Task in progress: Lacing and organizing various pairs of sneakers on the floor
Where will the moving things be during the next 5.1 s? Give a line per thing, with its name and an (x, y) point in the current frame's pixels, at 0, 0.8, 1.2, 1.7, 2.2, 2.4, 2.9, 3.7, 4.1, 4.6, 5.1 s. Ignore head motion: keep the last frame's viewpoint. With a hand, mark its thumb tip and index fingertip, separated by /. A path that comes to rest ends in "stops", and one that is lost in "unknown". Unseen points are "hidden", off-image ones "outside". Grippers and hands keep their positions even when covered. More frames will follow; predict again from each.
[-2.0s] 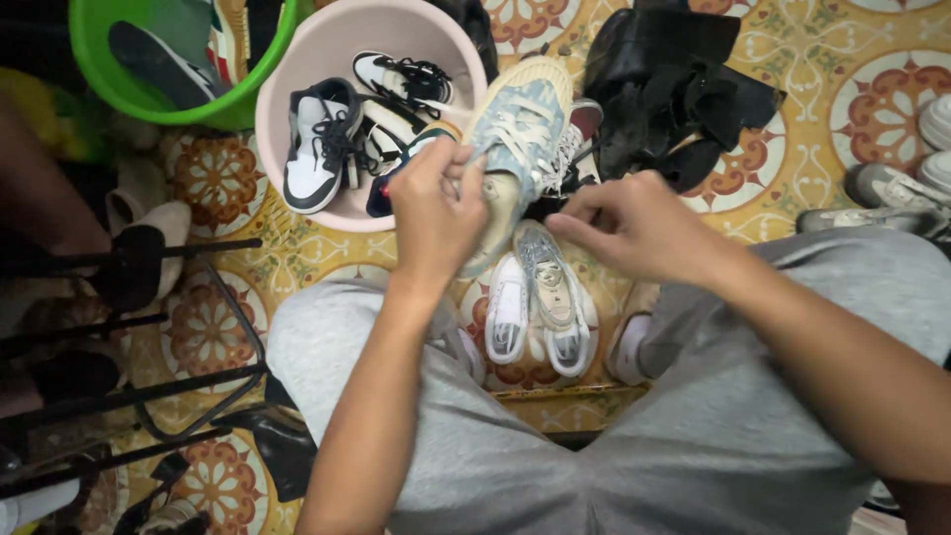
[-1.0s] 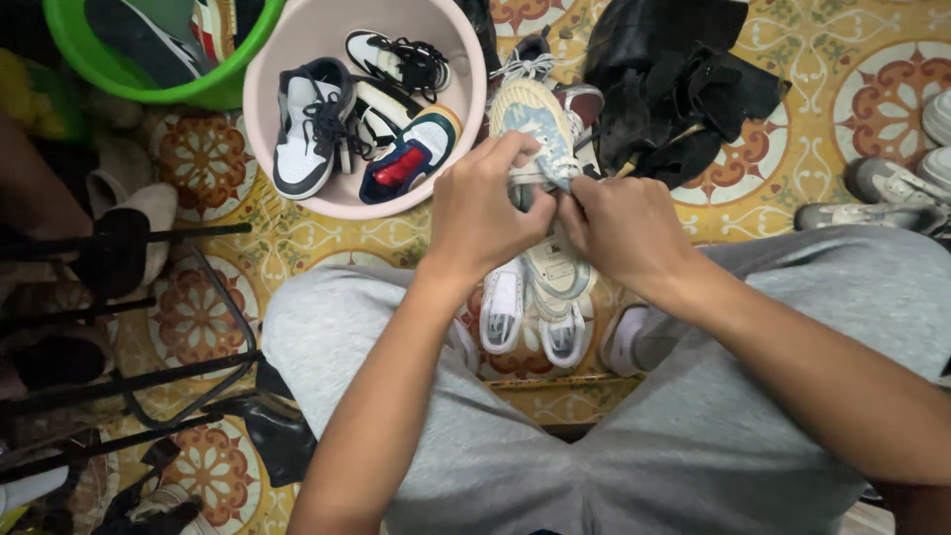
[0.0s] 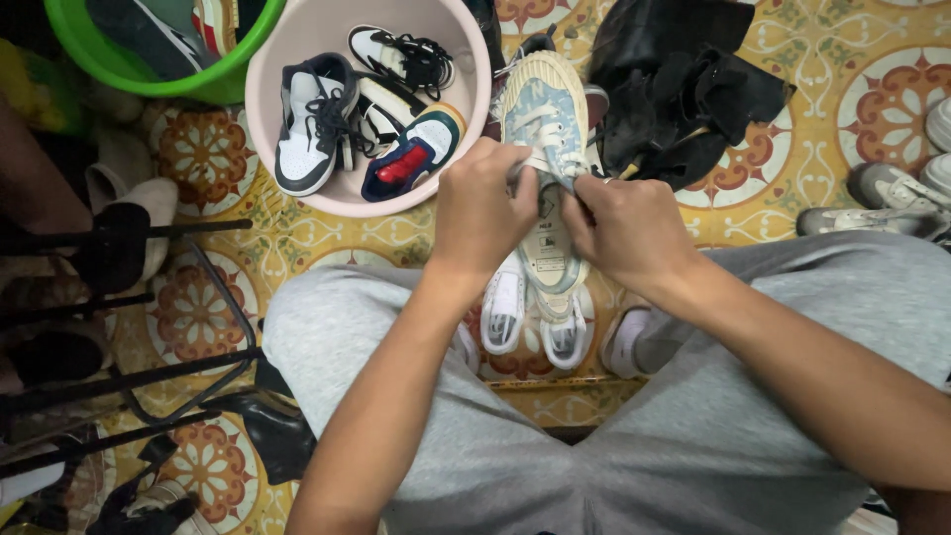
light blue patterned sneaker with cream toe and laces: (545, 172) (539, 163) (530, 195) (545, 189) (552, 200) (553, 199) (587, 177) (614, 157) (639, 146) (656, 110) (547, 125)
left hand: (524, 170)/(530, 155) (492, 158)/(512, 123) (488, 147)/(493, 127) (513, 202)/(494, 117) (533, 203)/(530, 188) (530, 210)/(531, 229) (561, 246)/(555, 273) (561, 330)/(532, 335) (580, 332)/(552, 351) (600, 358)/(590, 333) (537, 179)/(515, 166)
right hand: (566, 200)/(594, 216) (563, 195)/(589, 215) (563, 204)/(587, 223) (586, 181)/(603, 199) (597, 190)/(611, 197) (602, 184)/(620, 196) (632, 158)/(648, 169) (661, 129)/(668, 145) (677, 121)/(677, 130) (687, 107)/(694, 122) (587, 150)/(596, 173)

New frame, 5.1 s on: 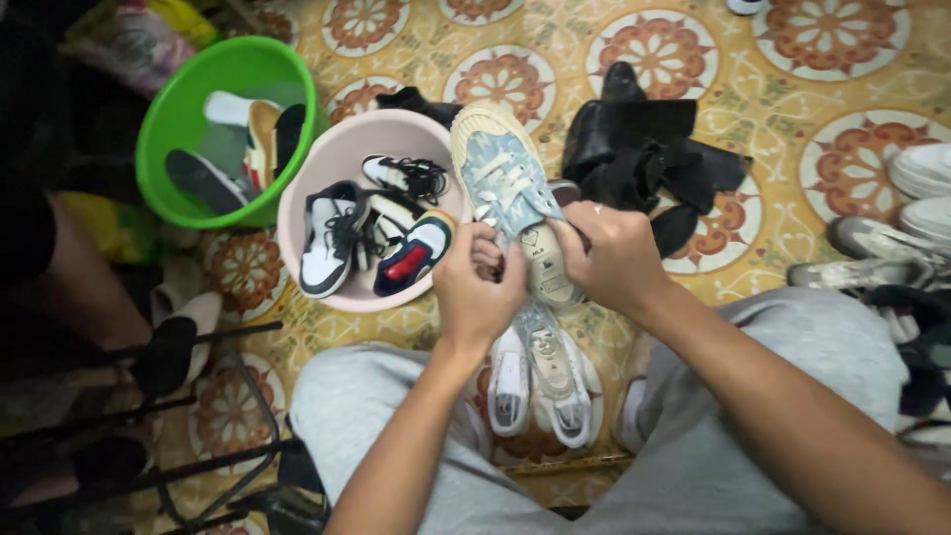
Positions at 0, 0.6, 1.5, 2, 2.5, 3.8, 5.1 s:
light blue patterned sneaker with cream toe and laces: (520, 204) (510, 229) (531, 273) (531, 277) (527, 254) (552, 261) (516, 241)
left hand: (517, 248)/(498, 239) (482, 241)/(484, 230) (525, 268)/(523, 269) (522, 271)/(524, 270) (500, 258)/(506, 258) (522, 267)/(524, 262) (470, 246)/(469, 242)
right hand: (555, 220)/(568, 238) (537, 235)/(556, 242) (559, 249)/(568, 247) (552, 244)/(565, 249) (573, 209)/(565, 205) (576, 189)/(583, 190) (663, 135)/(641, 207)

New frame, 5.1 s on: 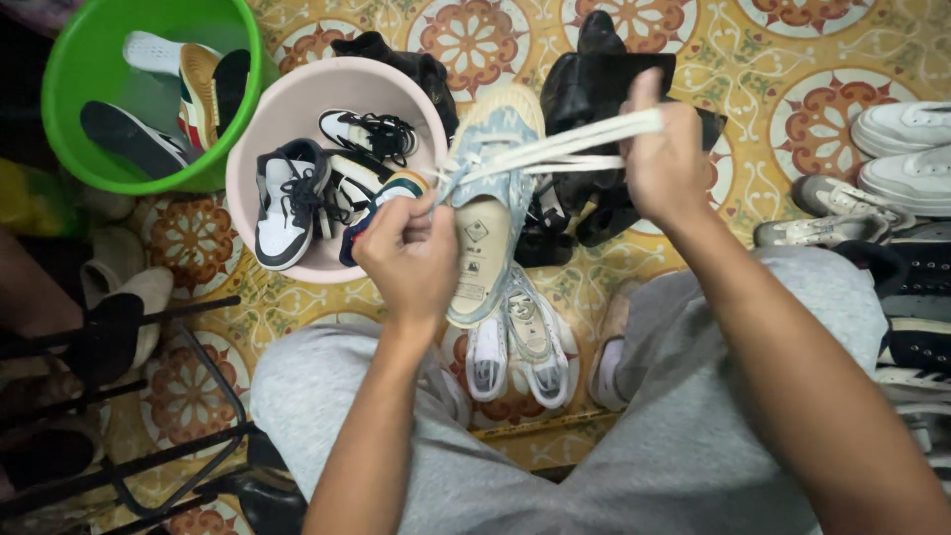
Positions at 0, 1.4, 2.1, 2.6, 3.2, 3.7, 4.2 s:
light blue patterned sneaker with cream toe and laces: (489, 202) (416, 178) (420, 180) (428, 177) (398, 171) (386, 171) (470, 196)
left hand: (438, 209)/(437, 205) (358, 193)/(359, 197) (365, 191)/(365, 193) (366, 186)/(363, 194) (362, 194)/(365, 203) (358, 207)/(357, 224) (441, 226)/(448, 243)
right hand: (652, 76)/(624, 161) (644, 92)/(637, 142) (665, 75)/(651, 137) (680, 83)/(658, 142) (719, 48)/(664, 66) (582, 158)/(613, 216) (496, 245)/(542, 248)

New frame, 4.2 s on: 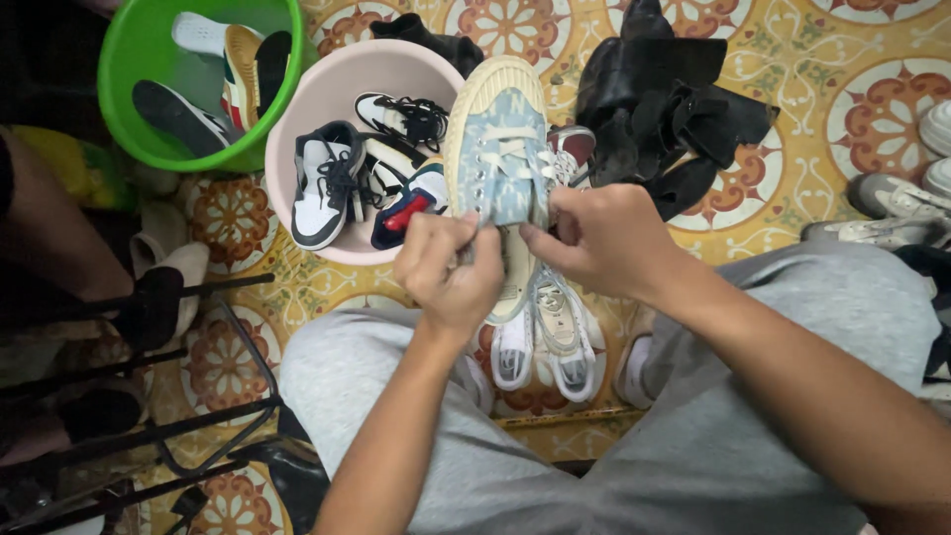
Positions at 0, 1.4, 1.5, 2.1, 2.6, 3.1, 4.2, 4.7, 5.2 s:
light blue patterned sneaker with cream toe and laces: (502, 186) (532, 203) (532, 206) (530, 203) (549, 210) (552, 212) (558, 191) (571, 179) (588, 159)
left hand: (471, 215)/(479, 233) (515, 227)/(494, 200) (515, 230)/(493, 211) (509, 225)/(498, 217) (525, 224)/(515, 226) (525, 227)/(519, 232) (509, 214)/(523, 222) (507, 225)/(513, 235) (493, 231)/(474, 187)
right hand: (526, 237)/(573, 243) (578, 221)/(604, 234) (581, 218)/(605, 232) (585, 208)/(603, 223) (597, 183)/(613, 194) (597, 182)/(610, 187) (613, 155)/(627, 158) (629, 141)/(639, 142) (637, 138)/(650, 145)

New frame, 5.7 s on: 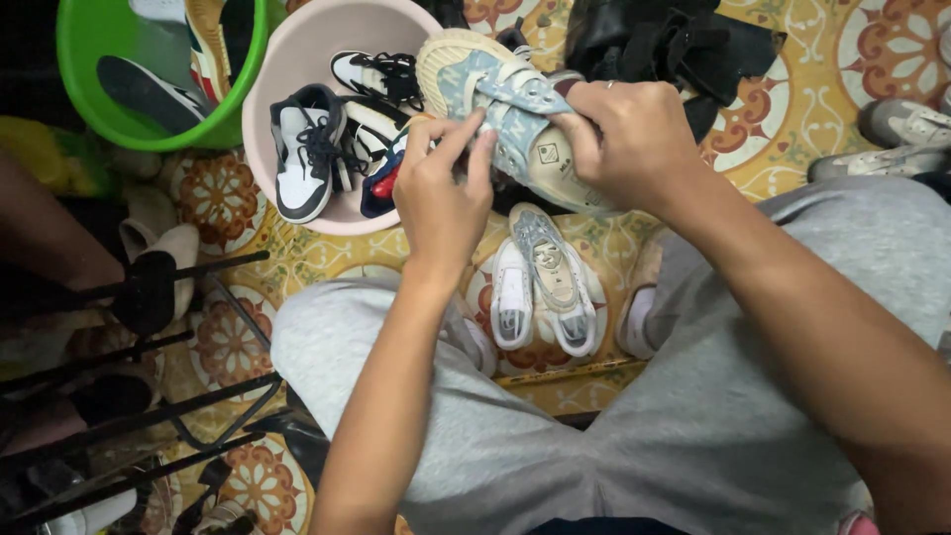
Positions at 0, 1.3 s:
left hand: (488, 136)/(481, 114) (465, 156)/(454, 147)

